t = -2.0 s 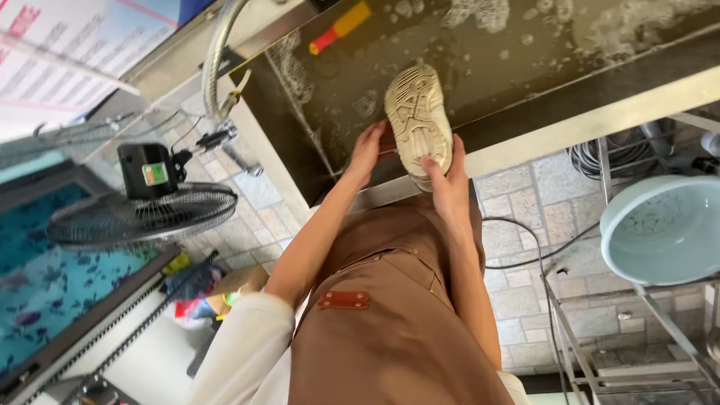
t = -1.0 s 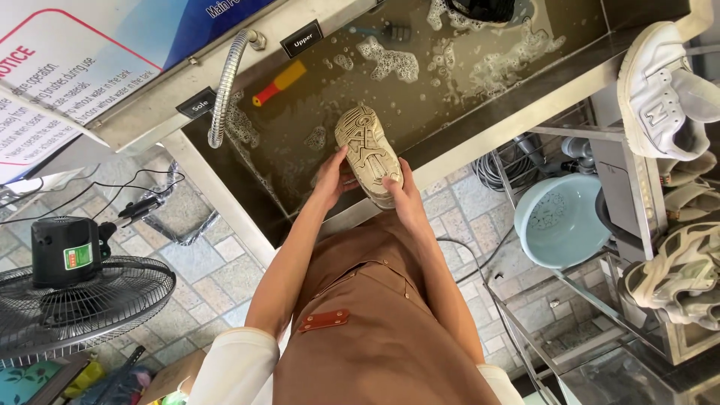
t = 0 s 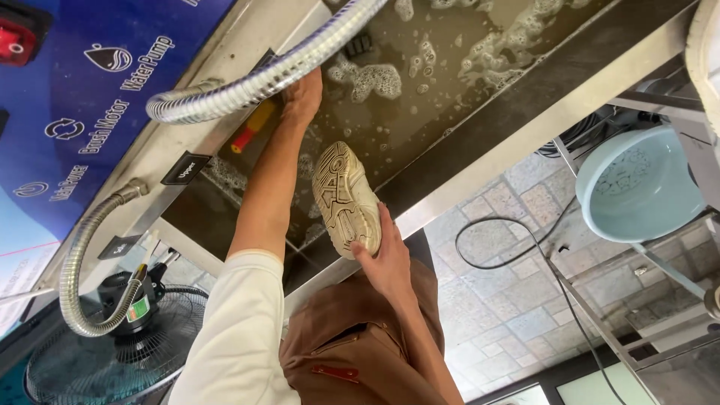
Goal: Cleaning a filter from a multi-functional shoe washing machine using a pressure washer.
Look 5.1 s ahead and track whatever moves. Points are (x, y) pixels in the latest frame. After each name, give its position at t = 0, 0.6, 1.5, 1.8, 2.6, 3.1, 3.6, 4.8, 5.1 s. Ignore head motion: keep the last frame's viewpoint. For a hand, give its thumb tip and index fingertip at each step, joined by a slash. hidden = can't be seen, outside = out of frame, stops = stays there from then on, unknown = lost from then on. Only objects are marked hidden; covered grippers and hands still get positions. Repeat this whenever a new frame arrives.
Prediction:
black cylindrical mesh filter cage: (358, 44) (358, 44) (358, 44) (358, 44) (358, 44) (358, 44) (358, 44) (346, 102) (345, 106)
left hand: (312, 68)/(310, 60) (295, 72)/(296, 88) (313, 64)/(309, 81) (307, 68)/(304, 84) (291, 113)/(279, 123) (335, 116)/(323, 72) (333, 106)/(317, 82) (332, 112)/(340, 101) (340, 118)/(341, 98)

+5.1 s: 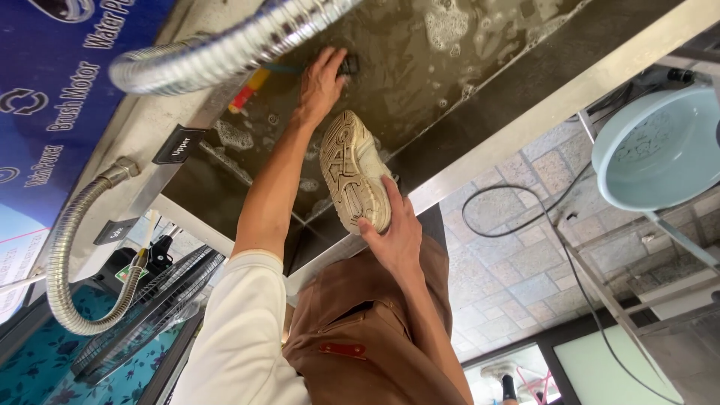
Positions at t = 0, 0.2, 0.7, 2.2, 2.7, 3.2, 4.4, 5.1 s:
dirty white sneaker: (354, 172) (354, 176) (354, 175) (356, 184) (349, 144) (347, 129) (281, 130) (281, 130)
black cylindrical mesh filter cage: (348, 64) (347, 74) (344, 66) (376, 132) (296, 287) (215, 313) (235, 266) (147, 300)
blue hose with grey strainer end: (283, 69) hidden hidden (270, 133) (251, 185) (220, 209) (224, 216) (214, 214)
left hand: (341, 79)/(341, 56) (351, 87)/(342, 56) (348, 73)/(344, 56) (369, 99)/(383, 115) (359, 233)/(368, 173) (330, 257)/(319, 210) (310, 214)/(315, 210) (267, 203)/(288, 204)
right hand: (358, 223)/(386, 179) (357, 220)/(386, 177) (357, 221)/(385, 178) (343, 215)/(377, 177) (311, 220)/(319, 180) (378, 193)/(371, 182) (337, 221)/(348, 209) (295, 255)/(274, 238)

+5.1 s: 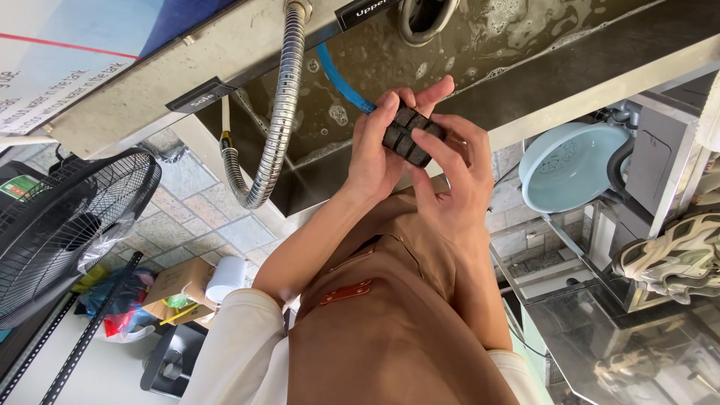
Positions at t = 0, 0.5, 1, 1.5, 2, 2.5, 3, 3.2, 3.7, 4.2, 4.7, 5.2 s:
black cylindrical mesh filter cage: (413, 136) (417, 140) (419, 138) (408, 120) (413, 124) (415, 127) (417, 126) (433, 129) (449, 130) (468, 161) (485, 168) (502, 141)
blue hose with grey strainer end: (347, 90) (350, 87) (353, 90) (339, 84) (344, 86) (346, 86) (342, 84) (344, 83) (346, 77) (348, 64) (365, 67) (354, 66)
left hand: (392, 98)/(408, 106) (394, 102)/(411, 112) (403, 101)/(411, 114) (388, 86)/(398, 98) (391, 84)/(405, 97) (394, 86)/(409, 98) (388, 84)/(403, 98) (379, 77)/(402, 93) (355, 62)/(396, 84) (348, 67)/(406, 87) (348, 69)/(410, 92) (351, 74)/(411, 92)
right hand: (411, 160)/(423, 131) (405, 171)/(442, 115) (409, 154)/(432, 120) (409, 142)/(422, 106) (410, 147)/(425, 116) (411, 149)/(428, 117) (415, 151)/(427, 126) (424, 152)/(443, 129) (451, 154)/(474, 117) (462, 177)/(486, 134) (475, 184)/(497, 143) (511, 168)/(483, 135)

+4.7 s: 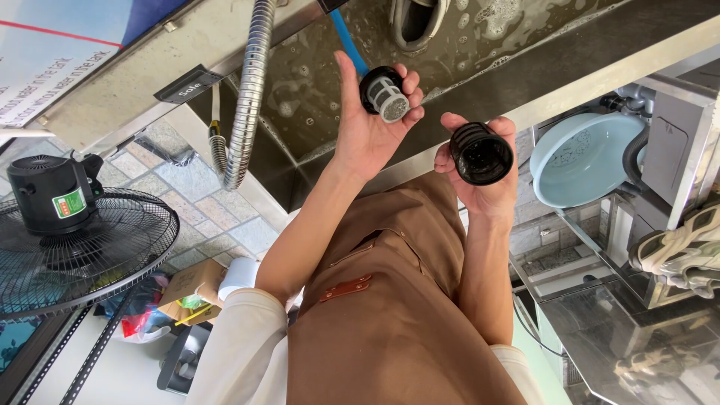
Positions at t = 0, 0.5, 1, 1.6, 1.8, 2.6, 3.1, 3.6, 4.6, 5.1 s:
black cylindrical mesh filter cage: (480, 153) (497, 124) (503, 127) (470, 141) (451, 141) (387, 113) (369, 114) (379, 121) (462, 141) (477, 158)
blue hose with grey strainer end: (353, 54) (342, 53) (346, 64) (360, 57) (352, 61) (329, 79) (315, 77) (319, 65) (330, 34) (324, 25)
left hand: (337, 56)/(399, 77) (339, 61)/(402, 78) (379, 82)/(420, 81) (387, 83)/(430, 89) (385, 87)/(422, 85) (356, 80)/(376, 85) (333, 78)/(361, 84) (344, 82)/(374, 90) (365, 59)/(371, 71) (359, 68)/(361, 75)
right hand: (470, 170)/(492, 127) (507, 152)/(477, 120) (514, 156)/(485, 124) (472, 166)/(497, 136) (449, 166)/(473, 140) (467, 48)/outside outside (423, 56)/outside (464, 165)/(481, 142) (471, 184)/(497, 152)

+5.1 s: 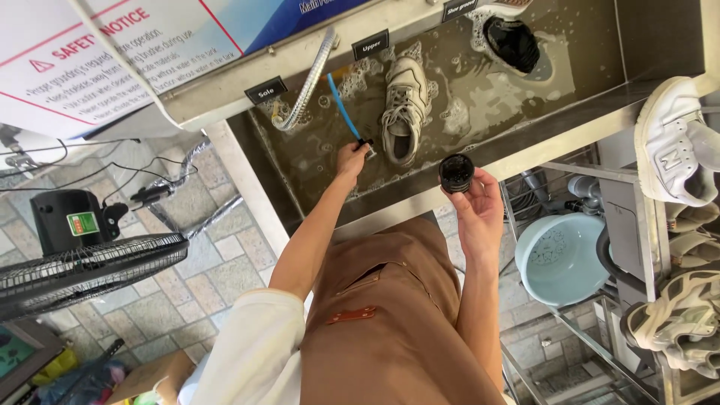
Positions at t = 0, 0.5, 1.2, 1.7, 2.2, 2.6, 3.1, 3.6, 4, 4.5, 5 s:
black cylindrical mesh filter cage: (456, 173) (457, 175) (438, 212) (403, 210) (554, 321) outside outside outside outside outside outside
blue hose with grey strainer end: (344, 114) (360, 105) (360, 105) (360, 105) (360, 105) hidden hidden hidden hidden hidden hidden
left hand: (367, 143)/(367, 150) (388, 155)/(370, 163) (444, 234)/(441, 180) (401, 228)/(410, 199) (555, 339)/(557, 309) outside outside outside outside outside outside
right hand: (453, 192)/(470, 170) (453, 192)/(467, 165) (441, 214)/(449, 182) (440, 245)/(436, 208) (557, 385)/(560, 359) outside outside outside outside outside outside

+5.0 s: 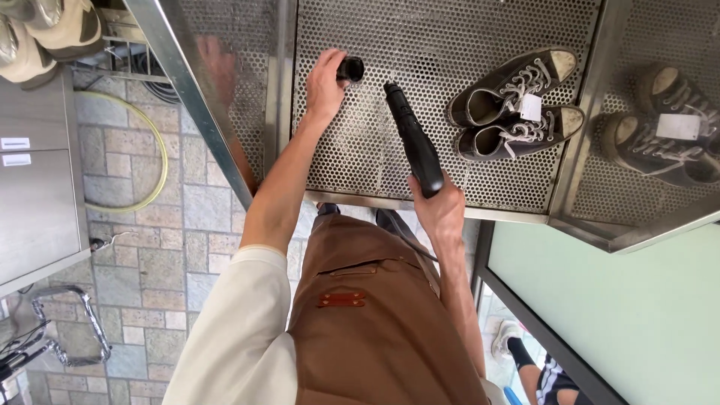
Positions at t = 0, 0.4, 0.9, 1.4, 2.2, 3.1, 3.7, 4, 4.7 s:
black cylindrical mesh filter cage: (350, 70) (349, 73) (345, 75) (344, 77) hidden hidden (399, 64) (409, 122) (394, 123)
black pressure washer gun with yellow trigger: (417, 144) (392, 127) (379, 117) (379, 117) (391, 120) (438, 147) (437, 151) (441, 148) (445, 150)
left hand: (342, 78)/(343, 51) (339, 77)/(350, 58) (339, 81)/(348, 61) (339, 83)/(345, 62) (329, 78)/(334, 71) outside (407, 93)/(396, 33) (416, 149)/(425, 96) (392, 159)/(396, 92)
right hand: (411, 179)/(428, 176) (395, 162)/(410, 160) (383, 148)/(398, 146) (383, 148)/(397, 142) (396, 149)/(408, 143) (433, 166)/(436, 185) (430, 182)/(433, 181) stops

